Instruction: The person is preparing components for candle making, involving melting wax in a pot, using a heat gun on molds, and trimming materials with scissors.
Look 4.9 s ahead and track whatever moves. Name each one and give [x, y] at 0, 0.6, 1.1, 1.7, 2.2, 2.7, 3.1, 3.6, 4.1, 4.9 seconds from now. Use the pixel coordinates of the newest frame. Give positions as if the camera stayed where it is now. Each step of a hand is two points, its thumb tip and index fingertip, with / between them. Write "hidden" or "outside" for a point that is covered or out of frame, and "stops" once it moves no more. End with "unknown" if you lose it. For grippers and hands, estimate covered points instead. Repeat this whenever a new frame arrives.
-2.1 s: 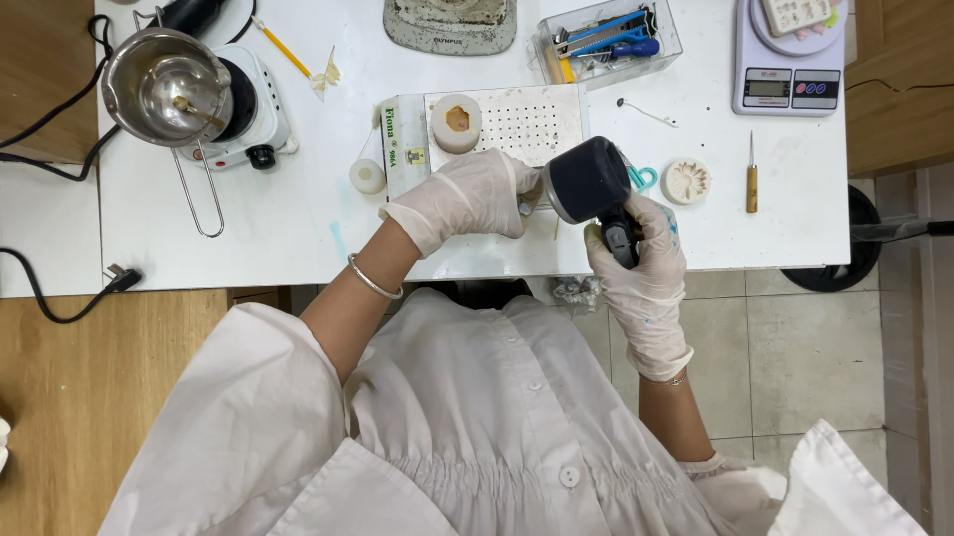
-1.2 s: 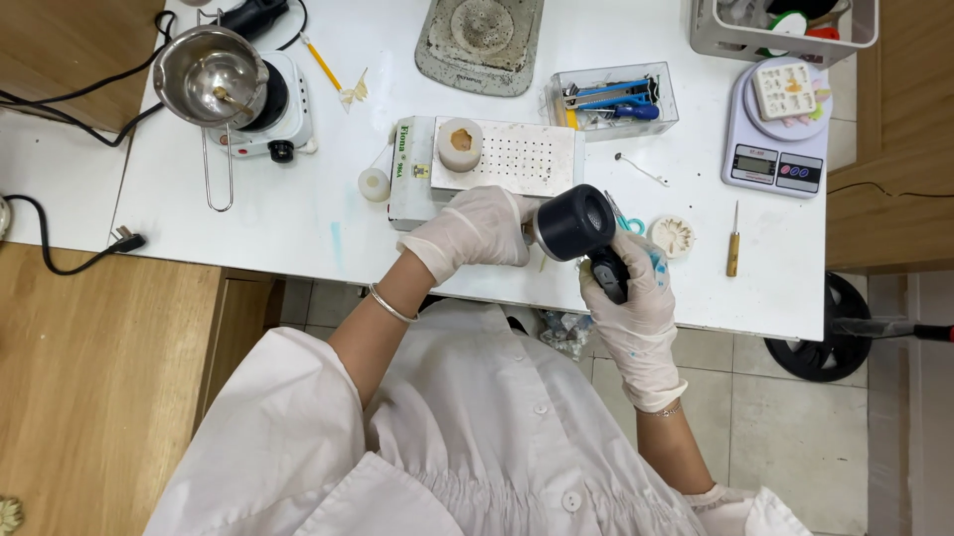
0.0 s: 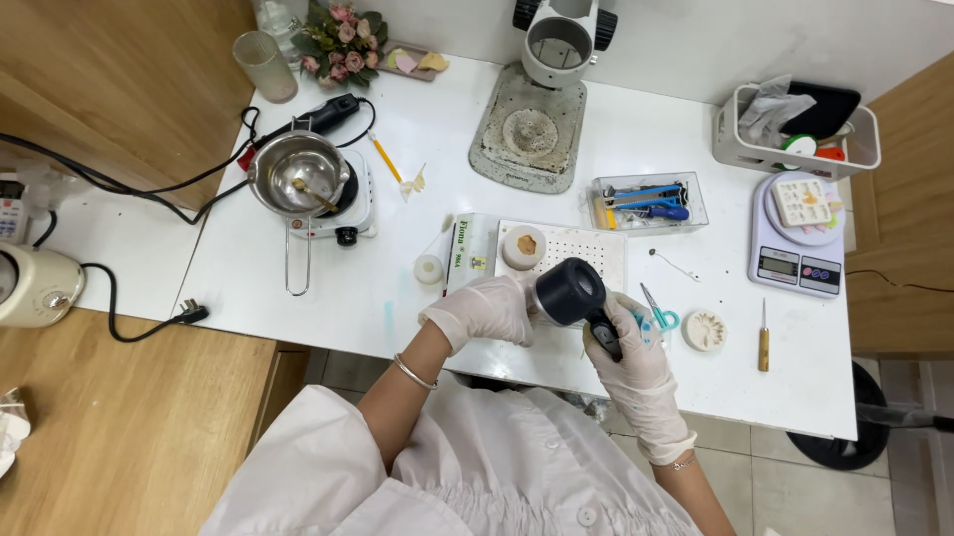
black handheld fan: [578, 302] [559, 300] [561, 301] [554, 304] [564, 311] [565, 314] [562, 317] [604, 268] [583, 241] [575, 251]
candle wick with metal tab: hidden hidden hidden hidden hidden hidden hidden [489, 325] [503, 325] [519, 329]
left hand: [523, 339]/[530, 312] [508, 328]/[515, 304] [509, 324]/[524, 297] [506, 326]/[524, 296] [509, 333]/[523, 315] [507, 335]/[515, 323] [502, 343]/[505, 331] [495, 339]/[495, 330] [504, 336]/[504, 314] [518, 341]/[516, 320]
right hand: [587, 332]/[602, 294] [572, 326]/[581, 294] [575, 326]/[586, 295] [568, 329]/[581, 301] [574, 338]/[590, 305] [574, 344]/[591, 312] [569, 342]/[586, 310] [587, 301]/[619, 278] [566, 273]/[601, 251] [550, 285]/[594, 258]

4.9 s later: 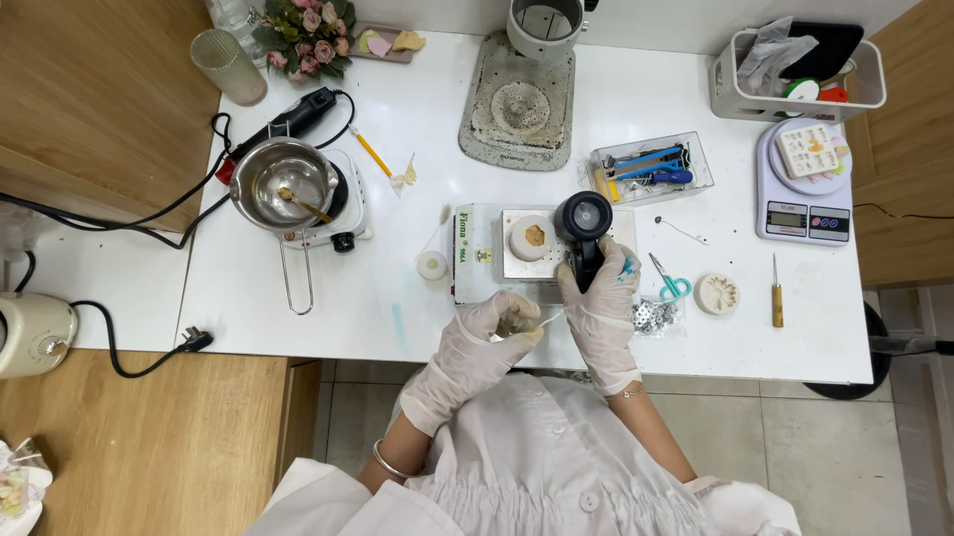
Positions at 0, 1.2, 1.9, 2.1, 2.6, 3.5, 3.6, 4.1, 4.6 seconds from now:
teal-handled scissors: [668, 281] [668, 281] [668, 281] [668, 281] [668, 281] [638, 289] [642, 283] [785, 317] [731, 311]
candle wick with metal tab: [537, 323] [529, 320] [541, 345] [547, 341] [608, 329] [660, 312] [664, 309] [698, 278] [725, 293]
left hand: [537, 336]/[532, 314] [532, 333]/[527, 314] [539, 353]/[543, 334] [531, 347]/[530, 334] [569, 355]/[573, 326] [660, 304]/[666, 306] [666, 304]/[670, 304] [697, 286]/[701, 277] [728, 298]/[730, 268]
right hand: [561, 270]/[605, 239] [586, 263]/[629, 239] [567, 353]/[564, 347] [566, 342]/[569, 327] [591, 358]/[592, 333] [647, 302]/[655, 300] [646, 295]/[662, 295] [808, 330]/[768, 329] [724, 320]/[731, 323]

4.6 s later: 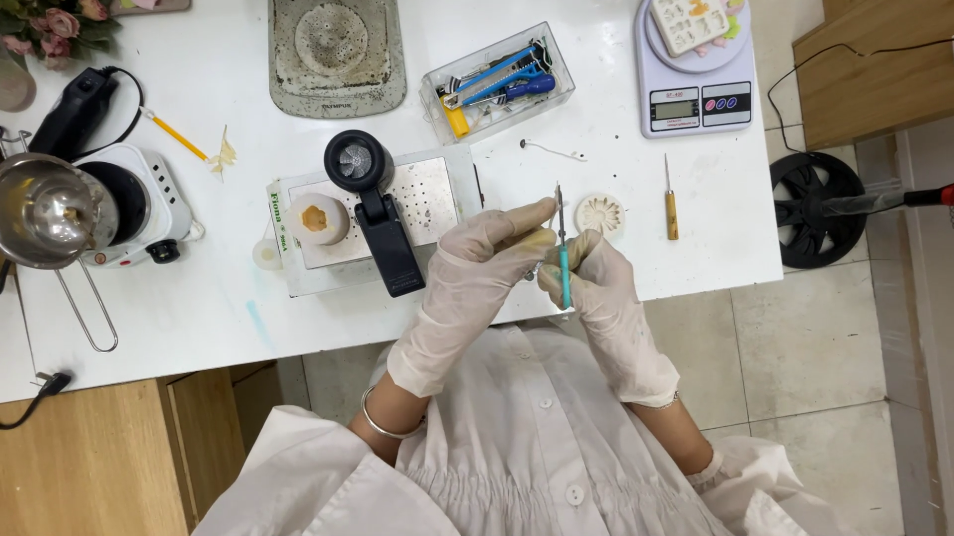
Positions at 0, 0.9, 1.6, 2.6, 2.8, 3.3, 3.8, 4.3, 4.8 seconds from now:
teal-handled scissors: [563, 253] [552, 258] [555, 261] [548, 259] [547, 259] [586, 223] [567, 234] [572, 205] [572, 205]
candle wick with metal tab: [543, 238] [546, 234] [546, 238] [542, 233] [541, 234] [523, 244] [511, 247] [533, 261] [557, 270]
left hand: [543, 246]/[547, 207] [537, 257]/[544, 215] [541, 263]/[550, 214] [533, 266]/[541, 208] [528, 266]/[541, 208] [516, 260]/[528, 211] [503, 242]/[533, 229] [523, 251]/[548, 262] [553, 259]/[568, 268]
right hand: [542, 271]/[563, 267] [528, 271]/[552, 276] [537, 277]/[543, 275] [538, 278]/[551, 293] [541, 278]/[546, 292] [567, 231]/[573, 249] [565, 248]/[578, 249] [565, 242]/[539, 217] [593, 238]/[576, 234]

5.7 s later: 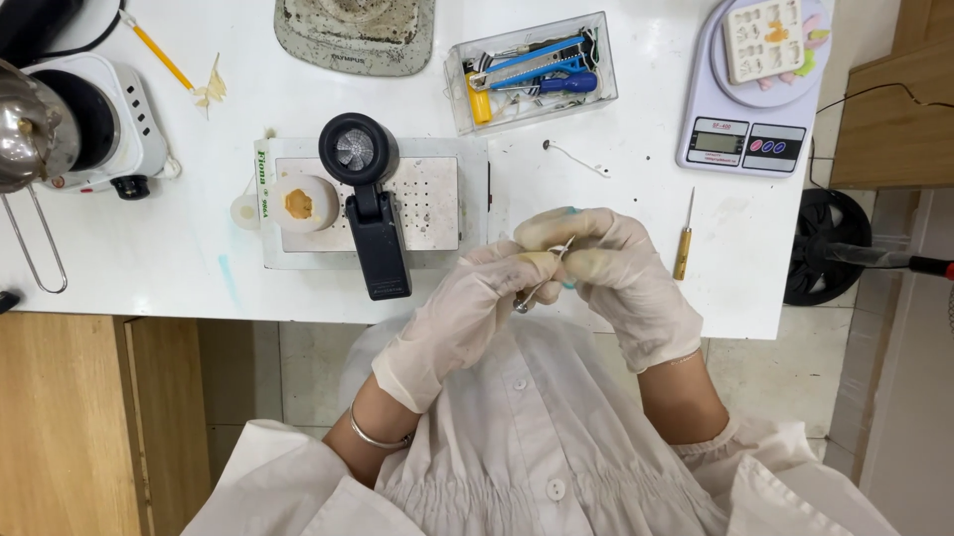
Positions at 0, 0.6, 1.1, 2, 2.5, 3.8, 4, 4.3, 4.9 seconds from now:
candle wick with metal tab: [546, 274] [564, 94] [510, 96] hidden hidden hidden hidden hidden hidden
long white wick string: hidden hidden hidden hidden hidden [564, 99] [555, 149] [545, 162] [564, 236]
left hand: [538, 263]/[552, 272] [493, 255]/[480, 212] [516, 295]/[510, 254] [511, 297]/[509, 268] [518, 299]/[521, 273] [526, 167]/[510, 134] [537, 124]/[529, 99] [521, 123]/[532, 112] [545, 191]/[559, 164]
right hand: [572, 261]/[549, 236] [582, 80]/[580, 72] [518, 89]/[514, 76] [481, 102]/[491, 91] [513, 104]/[508, 97] [574, 98]/[571, 97] [564, 147]/[563, 149] [559, 193]/[557, 182] [618, 225]/[584, 220]

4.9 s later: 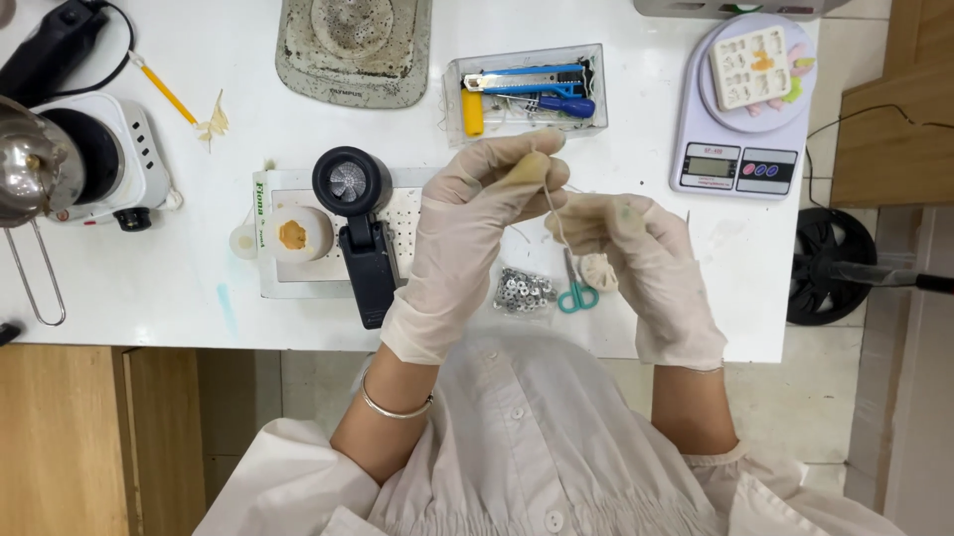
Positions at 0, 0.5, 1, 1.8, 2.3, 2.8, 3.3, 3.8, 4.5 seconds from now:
teal-handled scissors: [575, 287] [575, 287] [564, 280] [514, 357] [480, 346] [480, 361] [474, 371] [471, 378] [544, 308]
long white wick string: [555, 216] [522, 284] [483, 310] [470, 336] [466, 346] [471, 357] [472, 358] [477, 354] [478, 337]
left hand: [533, 165]/[547, 141] [518, 290]/[529, 271] [472, 331]/[480, 293] [475, 341]/[487, 286] [476, 339]/[486, 284] [485, 350]/[500, 297] [490, 347]/[510, 297] [492, 339]/[512, 287] [479, 337]/[500, 291]
right hand: [609, 205]/[575, 205] [525, 324]/[514, 323] [552, 297]/[566, 299] [521, 385]/[503, 366] [482, 358]/[501, 345] [482, 360]/[509, 346] [489, 365]/[507, 358] [495, 358]/[509, 362] [548, 300]/[566, 309]

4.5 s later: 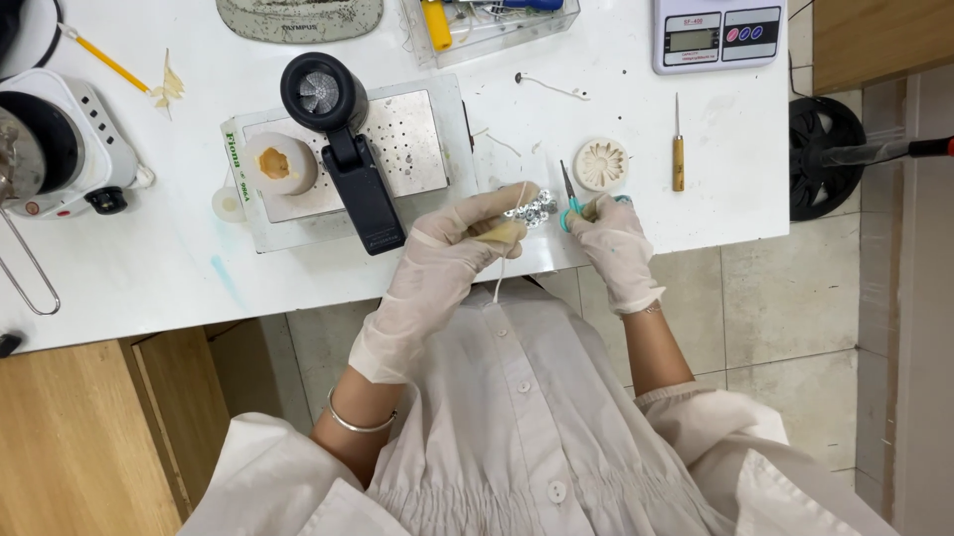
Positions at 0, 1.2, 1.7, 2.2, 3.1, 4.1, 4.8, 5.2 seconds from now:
teal-handled scissors: [572, 201] [592, 201] stops
long white wick string: [508, 243] hidden hidden hidden hidden hidden [548, 239] [548, 236]
clear bag of metal wick tabs: [534, 208] [534, 208] [534, 208] [534, 208] [525, 199] [525, 195] [601, 221] [629, 219]
left hand: [510, 241]/[524, 190] [508, 268]/[506, 262] [523, 240]/[516, 210] [521, 250]/[518, 243] [517, 240]/[512, 239] [518, 239]/[519, 235] [537, 209]/[550, 206] [558, 215]/[564, 195]
right hand: [564, 219]/[583, 225] [532, 201]/[536, 160] [547, 227]/[550, 210] [556, 206]/[562, 203] [551, 199]/[552, 190] [534, 192]/[532, 200] [602, 214]/[605, 201] [615, 199]/[613, 190]

